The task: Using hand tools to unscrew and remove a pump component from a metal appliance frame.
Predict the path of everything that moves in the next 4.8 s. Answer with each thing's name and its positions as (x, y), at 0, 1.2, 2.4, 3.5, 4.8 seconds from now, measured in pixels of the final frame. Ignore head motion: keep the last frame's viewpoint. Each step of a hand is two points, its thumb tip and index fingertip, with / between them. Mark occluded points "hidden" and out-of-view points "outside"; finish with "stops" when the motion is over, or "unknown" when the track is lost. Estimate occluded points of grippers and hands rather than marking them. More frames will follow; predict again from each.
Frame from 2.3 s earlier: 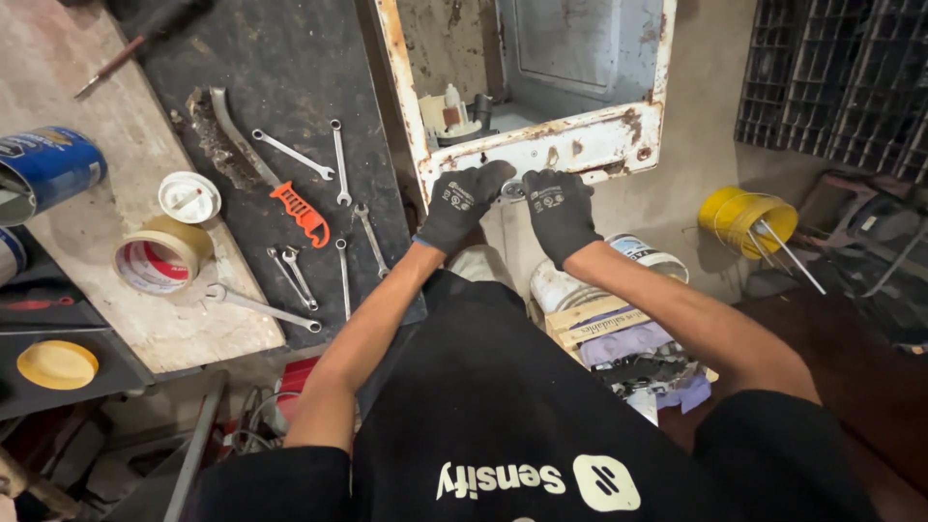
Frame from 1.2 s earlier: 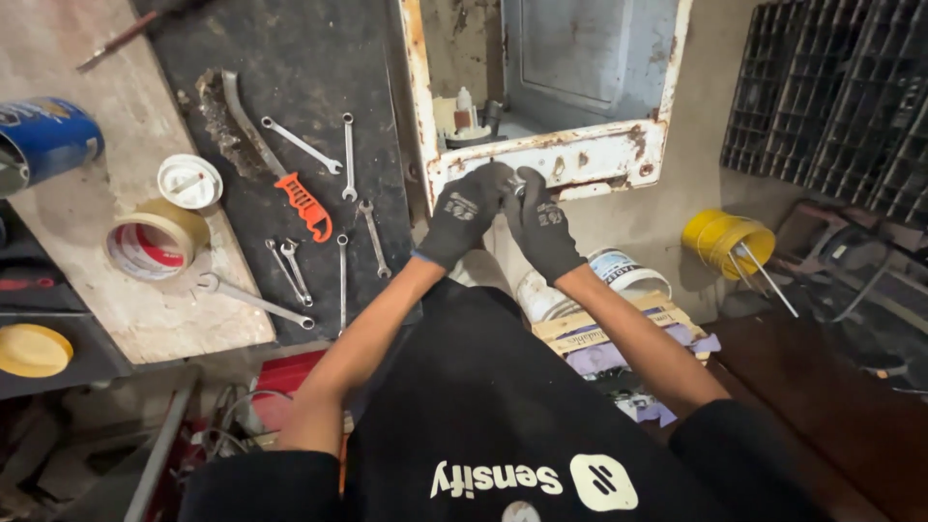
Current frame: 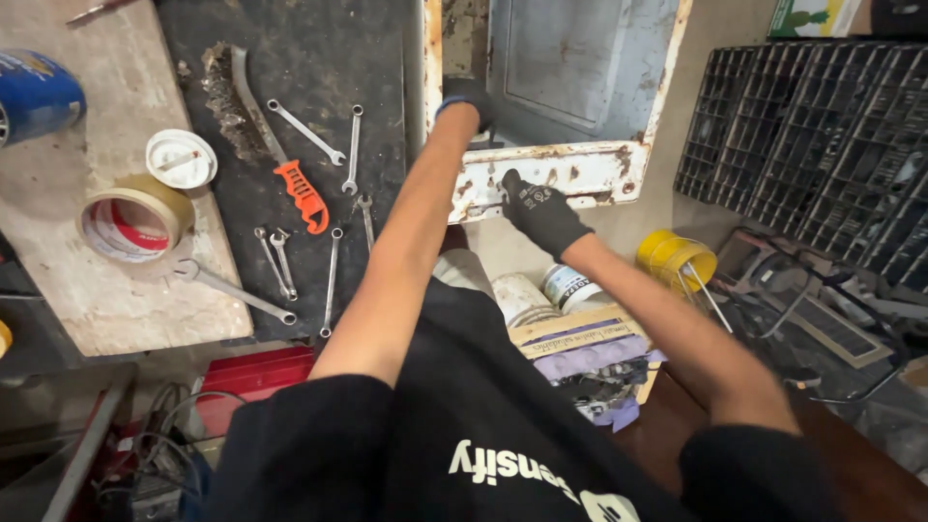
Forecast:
ratchet wrench with red handle: hidden (501, 250) (507, 225) (517, 216) (453, 239)
left hand: (488, 106)/(482, 100) (496, 101)/(494, 102) (485, 98)/(482, 122) (479, 94)/(468, 121) (483, 104)/(473, 124)
right hand: (510, 192)/(510, 182) (526, 207)/(521, 218) (501, 223)/(508, 214) (508, 217)/(516, 206) (467, 193)/(463, 212)

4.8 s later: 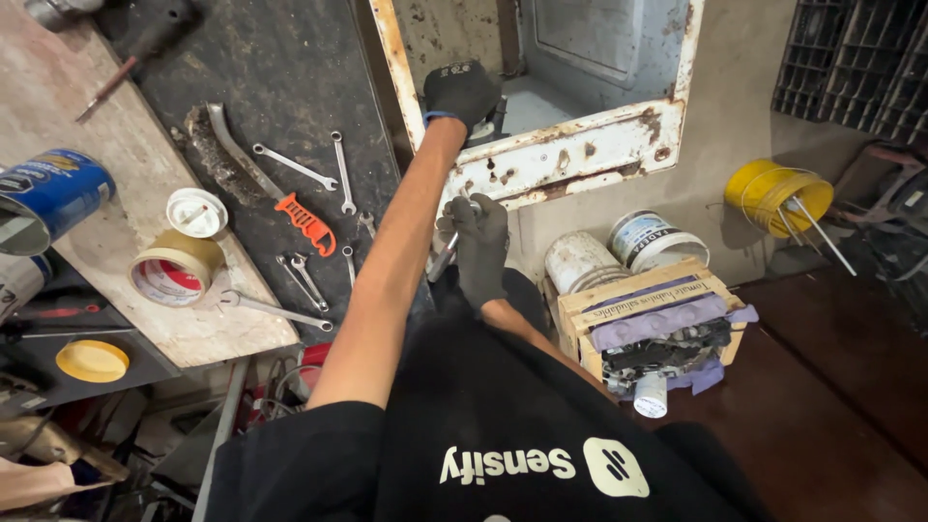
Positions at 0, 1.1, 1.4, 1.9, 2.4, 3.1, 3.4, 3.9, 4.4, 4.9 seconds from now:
ratchet wrench with red handle: (448, 248) hidden hidden hidden hidden (485, 231) (469, 236) (440, 245) stops
left hand: (487, 80)/(482, 102) (488, 77)/(485, 108) (487, 72)/(486, 105) (486, 73)/(486, 102) (483, 79)/(487, 103) (483, 68)/(487, 79) (484, 73)/(487, 89) (485, 67)/(489, 98) stops
right hand: (457, 198)/(455, 219) (468, 228)/(458, 204) (458, 211)/(461, 209) (465, 194)/(462, 204) (451, 206)/(460, 218) (460, 204)/(466, 205) (442, 242)/(455, 229) (472, 188)/(473, 209) (483, 195)/(484, 219) (467, 198)/(472, 215)

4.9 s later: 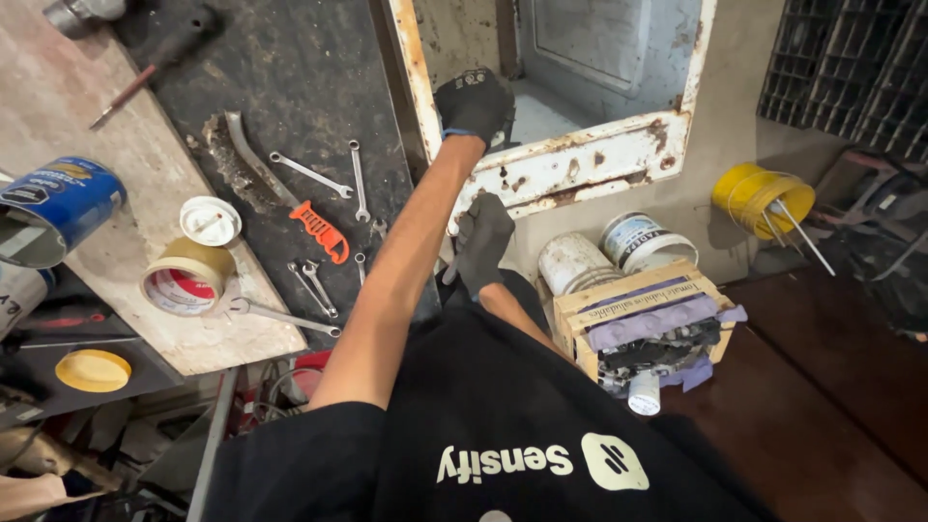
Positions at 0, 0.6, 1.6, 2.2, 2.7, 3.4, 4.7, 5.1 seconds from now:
ratchet wrench with red handle: (455, 261) (509, 198) hidden hidden hidden (536, 176) hidden hidden
right hand: (478, 209)/(484, 226) (471, 242)/(476, 221) (469, 200)/(479, 221) (465, 224)/(482, 227) (477, 193)/(483, 219) (462, 221)/(474, 220) (464, 206)/(474, 218) (465, 193)/(474, 219)

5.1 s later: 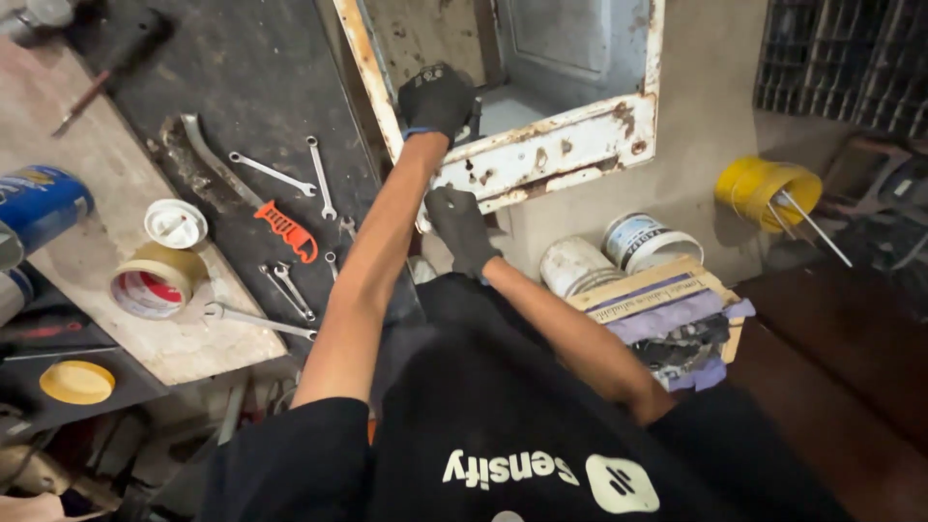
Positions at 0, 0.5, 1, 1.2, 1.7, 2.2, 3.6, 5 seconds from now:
ratchet wrench with red handle: hidden hidden (435, 259) (446, 242) (472, 202) (497, 165) (314, 200) (308, 221)
black and white pump component: (468, 123) (466, 119) (463, 125) (467, 119) (463, 119) (465, 122) (424, 136) (465, 109)
left hand: (456, 84)/(458, 109) (458, 83)/(457, 102) (455, 75)/(452, 105) (452, 78)/(455, 108) (451, 71)/(452, 101) (453, 87)/(454, 110) (312, 207)/(289, 193) (453, 200)/(428, 197)
right hand: (432, 191)/(443, 217) (436, 212)/(458, 207) (435, 189)/(448, 211) (434, 192)/(448, 209) (423, 206)/(450, 211) (432, 218)/(446, 214) (455, 258)/(444, 232) (452, 107)/(441, 109)

